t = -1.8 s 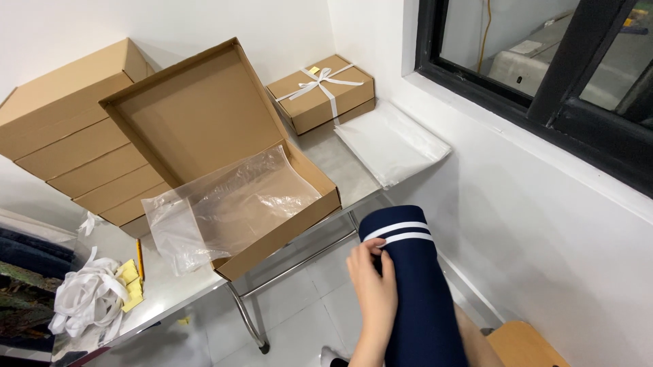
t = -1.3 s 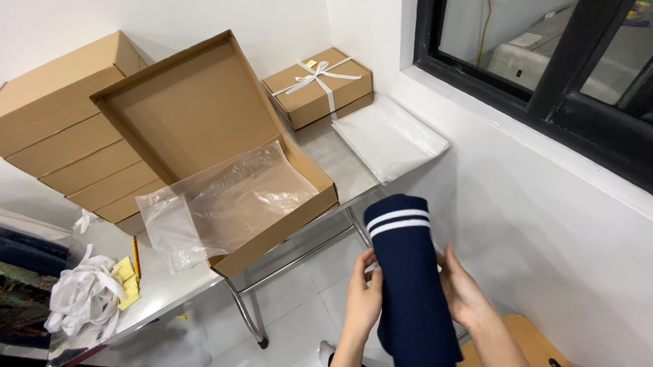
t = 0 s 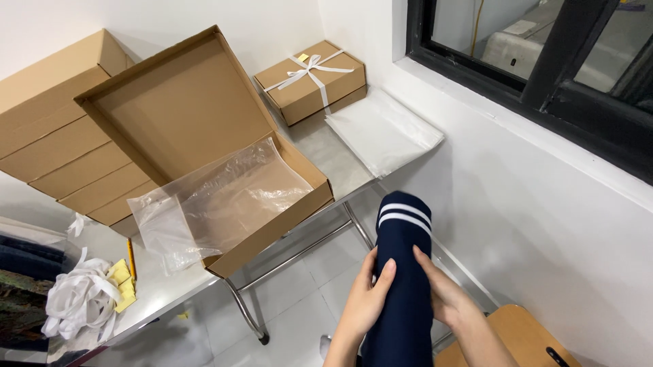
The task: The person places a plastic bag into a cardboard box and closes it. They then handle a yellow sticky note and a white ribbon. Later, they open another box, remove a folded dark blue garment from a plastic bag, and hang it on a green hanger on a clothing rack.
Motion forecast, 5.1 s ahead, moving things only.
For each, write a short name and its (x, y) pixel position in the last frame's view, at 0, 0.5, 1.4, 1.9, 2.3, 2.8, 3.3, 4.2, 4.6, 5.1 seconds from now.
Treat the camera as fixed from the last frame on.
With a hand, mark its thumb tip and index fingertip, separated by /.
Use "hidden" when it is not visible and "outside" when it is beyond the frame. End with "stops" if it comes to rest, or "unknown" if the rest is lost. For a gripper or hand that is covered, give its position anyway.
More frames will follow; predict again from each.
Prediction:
dark blue garment with white stripes: (402, 280) (388, 276) (383, 291) (370, 295) (345, 311) outside outside outside outside outside
left hand: (392, 263)/(387, 244) (380, 285)/(369, 249) (358, 253)/(378, 256) (374, 264)/(357, 256) (319, 284)/(302, 259) outside outside outside outside outside
right hand: (415, 247)/(394, 261) (406, 257)/(398, 251) (387, 268)/(377, 259) (370, 291)/(357, 279) (364, 306)/(359, 274) (230, 365)/(219, 336) outside outside outside outside

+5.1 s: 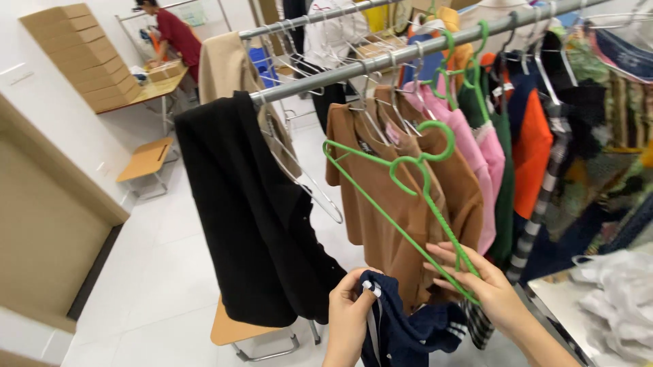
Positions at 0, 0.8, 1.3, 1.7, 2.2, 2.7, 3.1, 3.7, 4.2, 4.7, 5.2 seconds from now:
dark blue garment with white stripes: (406, 326) outside outside outside outside outside outside outside outside outside outside
green plastic hanger: (406, 196) (497, 329) (471, 335) (622, 311) (644, 323) (501, 350) (499, 366) outside outside outside outside
left hand: (380, 286)/(381, 279) outside outside (425, 353)/(424, 340) (430, 350)/(429, 336) (451, 360)/(449, 345) (373, 330)/(371, 320) (359, 342)/(363, 335) (360, 349)/(365, 342) (399, 356)/(397, 333) (399, 342)/(397, 341)
right hand: (450, 273)/(436, 248) outside/(568, 355) (588, 354)/(545, 361) outside outside (558, 365)/outside outside (515, 357)/outside (502, 366)/outside (490, 363)/outside outside/(538, 363)

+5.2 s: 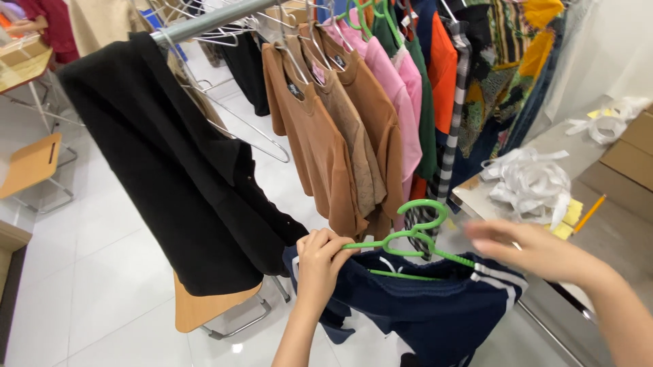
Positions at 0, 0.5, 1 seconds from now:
dark blue garment with white stripes: (418, 306) (383, 279) (344, 199)
green plastic hanger: (406, 255) (370, 221) (305, 123)
left hand: (357, 246)/(355, 246) (332, 204)/(335, 202) (299, 195)/(289, 179)
right hand: (474, 245)/(460, 229) (451, 283)/(428, 252) (343, 170)/(332, 157)

